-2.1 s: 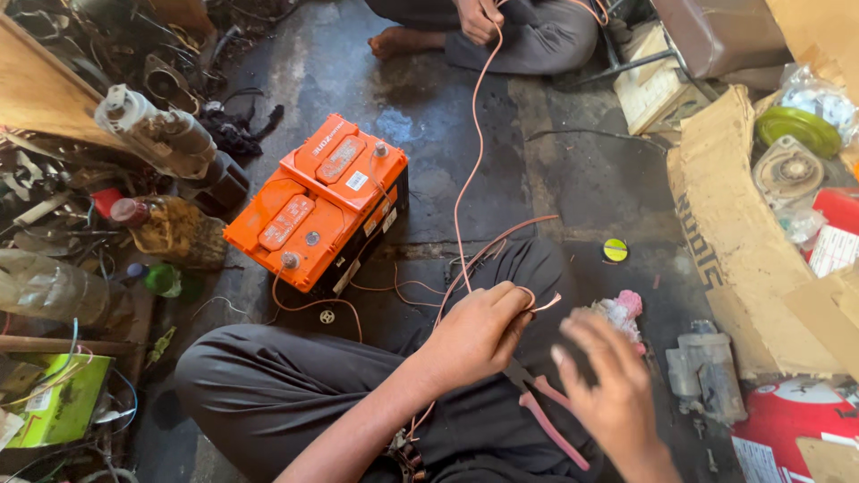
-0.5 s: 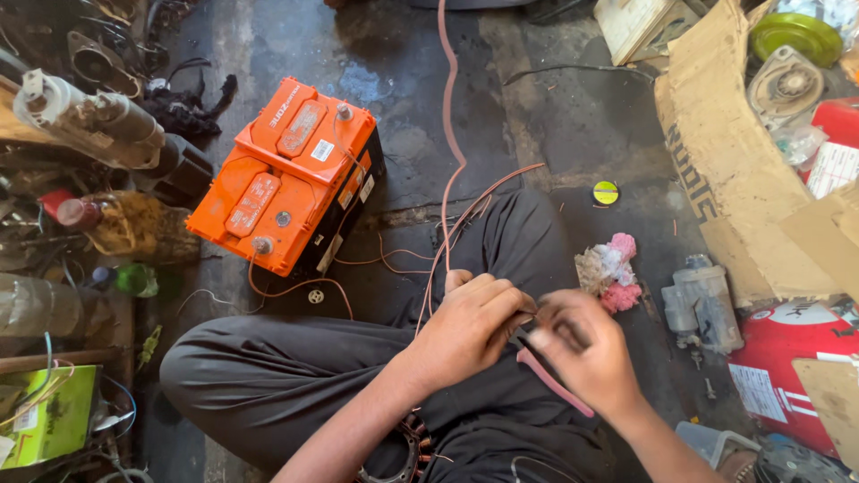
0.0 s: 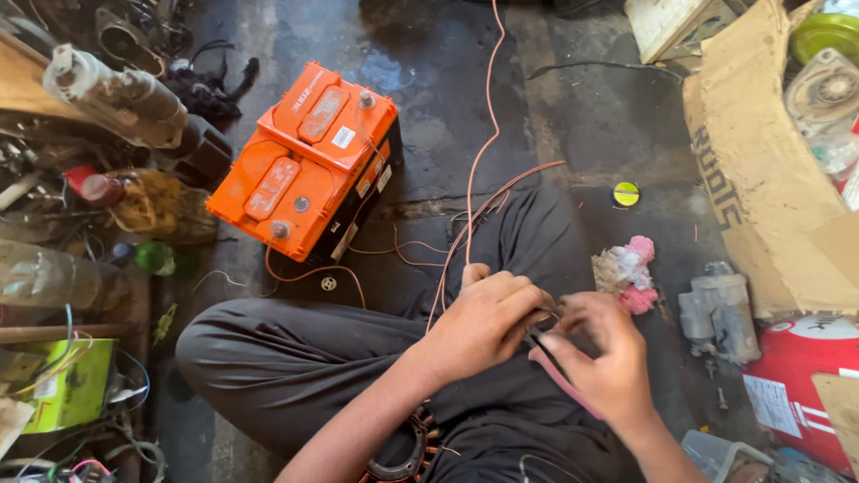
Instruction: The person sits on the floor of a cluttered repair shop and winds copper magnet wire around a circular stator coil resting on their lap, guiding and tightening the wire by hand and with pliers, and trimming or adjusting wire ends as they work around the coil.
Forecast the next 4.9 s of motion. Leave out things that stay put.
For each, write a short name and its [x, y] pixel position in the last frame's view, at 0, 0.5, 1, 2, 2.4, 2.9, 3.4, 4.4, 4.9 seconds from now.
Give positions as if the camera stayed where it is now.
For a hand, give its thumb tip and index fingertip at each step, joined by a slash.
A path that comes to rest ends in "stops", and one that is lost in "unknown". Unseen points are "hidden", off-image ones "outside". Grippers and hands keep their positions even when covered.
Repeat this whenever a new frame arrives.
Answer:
circular stator coil: [407, 448] [407, 448] [407, 448] [403, 439] [397, 401] [478, 374] [480, 379] [468, 386] [471, 386]
long copper-coloured wire: [474, 168] [467, 170] [475, 170] [472, 208] [471, 196] [511, 222] [507, 225] [494, 242] [475, 248]
left hand: [539, 321]/[546, 311] [540, 316]/[545, 307] [547, 313]/[554, 302] [403, 426]/[394, 387] [402, 415]/[382, 391] [477, 433]/[460, 355] [493, 357]/[491, 333] [502, 358]/[509, 353] [510, 358]/[513, 351]
right hand: [563, 331]/[565, 313] [565, 326]/[570, 319] [576, 314]/[565, 323] [513, 355]/[509, 366] [533, 342]/[521, 347] [537, 353]/[525, 352] [520, 373]/[517, 372] [516, 385]/[519, 379] [535, 360]/[534, 348]

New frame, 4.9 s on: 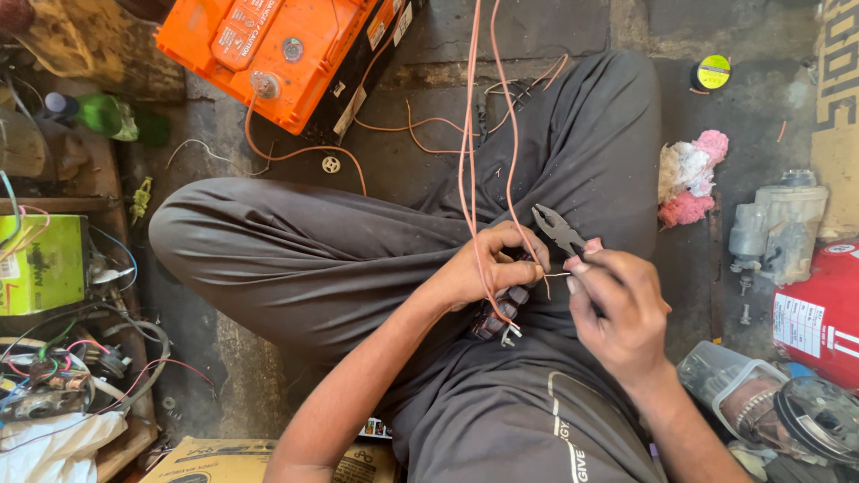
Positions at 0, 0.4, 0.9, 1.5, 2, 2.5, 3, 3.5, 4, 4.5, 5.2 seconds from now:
long copper-coloured wire: [515, 141] [530, 139] [523, 141] [527, 144] [525, 140] [521, 143] [519, 143] [523, 146] [515, 141] [515, 142] [509, 69]
right hand: [569, 279]/[572, 267] [559, 276]/[559, 273] [558, 272]/[560, 265] [566, 273]/[555, 278] [557, 279]/[560, 268] [562, 276]/[548, 281] [552, 284]/[561, 267] [566, 275]/[552, 285] [546, 277]/[553, 266] [565, 276]/[548, 278] [552, 277]/[540, 291]

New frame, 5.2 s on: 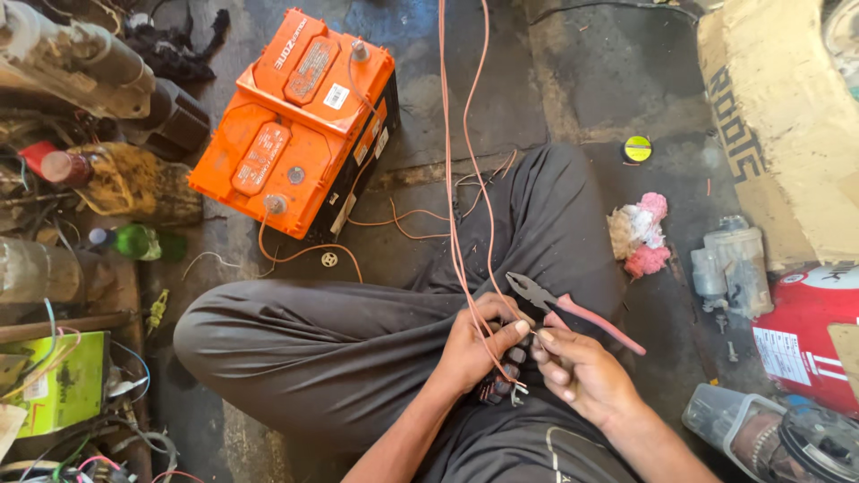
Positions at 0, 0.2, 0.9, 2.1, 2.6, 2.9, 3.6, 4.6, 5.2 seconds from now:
circular stator coil: [506, 370] [497, 371] [498, 370] [501, 372] [499, 373] [499, 373] [495, 369] [492, 370] [487, 360]
pink-handled pliers: [560, 310] [560, 310] [560, 310] [560, 310] [560, 310] [560, 310] [560, 310] [563, 312] [615, 338]
long copper-coloured wire: [474, 161] [461, 159] [458, 137] [470, 172] [470, 176] [479, 177] [477, 158] [491, 189] [487, 193]
right hand: [544, 333]/[536, 349] [549, 335]/[540, 334] [529, 345]/[527, 336] [538, 347]/[544, 330] [540, 341]/[537, 342] [537, 342]/[546, 334] [544, 348]/[544, 329] [586, 356]/[585, 318] [661, 370]/[626, 333]

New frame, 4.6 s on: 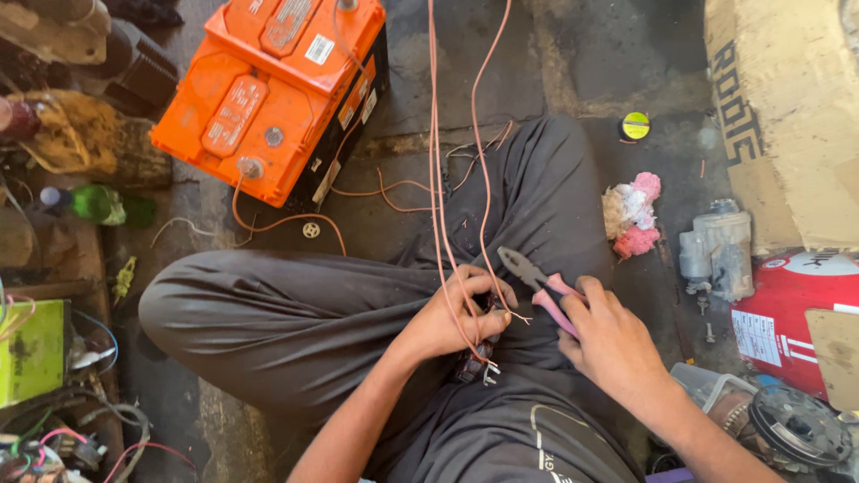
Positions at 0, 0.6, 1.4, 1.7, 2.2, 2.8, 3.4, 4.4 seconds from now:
circular stator coil: [476, 349] [473, 340] [473, 343] [473, 346] [470, 344] [470, 343] [473, 345] [558, 282]
pink-handled pliers: [550, 293] [603, 321] [591, 321] [587, 341] [589, 346] [588, 320] [583, 333] [585, 300]
long copper-coloured wire: [483, 164] [479, 167] [482, 173] [489, 175] [487, 176] [485, 177] [482, 172] [485, 137]
left hand: [506, 319]/[508, 300] [505, 296]/[504, 295] [505, 296]/[504, 297] [503, 301]/[503, 303] [503, 297]/[502, 298] [502, 294]/[503, 295] [501, 291]/[502, 290] [563, 252]/[557, 243]
right hand: [570, 337]/[572, 299] [644, 352]/[612, 315] [627, 353]/[598, 317] [630, 384]/[607, 374] [641, 395]/[586, 355] [636, 348]/[595, 312] [628, 380]/[594, 349] [585, 361]/[580, 301]

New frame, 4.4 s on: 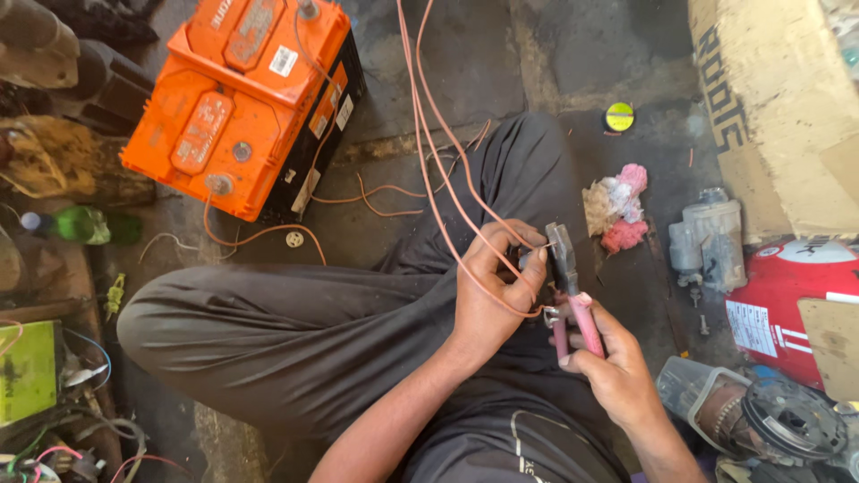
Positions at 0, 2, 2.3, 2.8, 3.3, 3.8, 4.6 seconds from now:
circular stator coil: [534, 284] [534, 282] [531, 279] [528, 282] [512, 276] [480, 279] [455, 324]
pink-handled pliers: [570, 298] [567, 276] [565, 293] [571, 289] [639, 264] [605, 300] [603, 298]
long copper-coloured wire: [455, 141] [453, 16] [436, 69] [435, 48] [423, 49] [434, 64] [473, 131]
left hand: [538, 254]/[532, 245] [537, 244]/[527, 243] [542, 250]/[534, 243] [543, 252]/[533, 245] [524, 240]/[520, 227] [484, 265]/[485, 223] [461, 302]/[451, 281]
right hand: [571, 360]/[566, 299] [570, 304]/[565, 274] [568, 358]/[552, 315] [585, 334]/[587, 291] [623, 299]/[627, 259] [588, 304]/[607, 280] [476, 267]/[469, 268]

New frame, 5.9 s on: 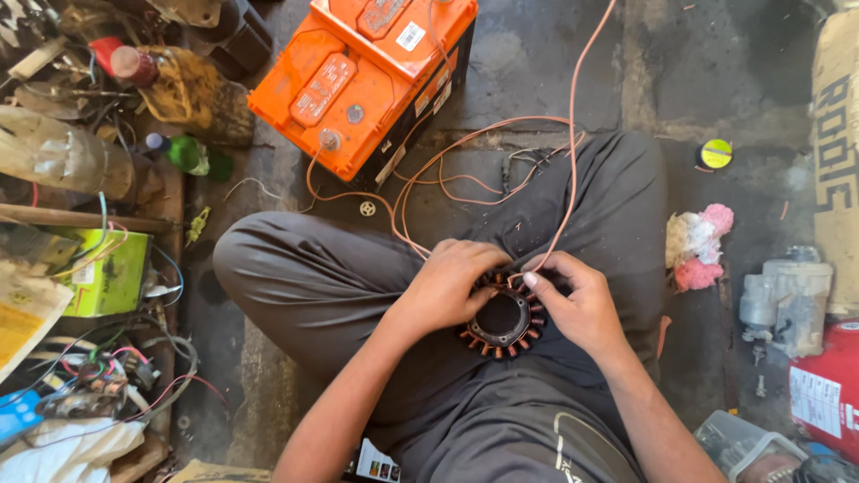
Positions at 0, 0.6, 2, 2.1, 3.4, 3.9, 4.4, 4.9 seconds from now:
circular stator coil: [501, 317] [501, 321] [577, 313] [578, 295] [594, 295] stops
pink-handled pliers: [663, 330] [663, 330] [674, 333] [700, 326] [631, 331] stops
long copper-coloured wire: [573, 148] [572, 159] [566, 147] [558, 145] [587, 160] [602, 162] stops
left hand: [492, 294]/[506, 263] [510, 316]/[526, 288] [576, 293]/[581, 264] [584, 279]/[585, 250] [620, 291]/[603, 266] [628, 293]/[609, 266] [620, 288]/[609, 260] [619, 288]/[606, 261]
right hand: [531, 278]/[528, 271] [553, 290]/[546, 278] [654, 360]/[650, 338] [684, 382]/[677, 362] [639, 412]/[620, 344] [641, 415]/[621, 342] [635, 414]/[612, 364] [635, 418]/[627, 392]

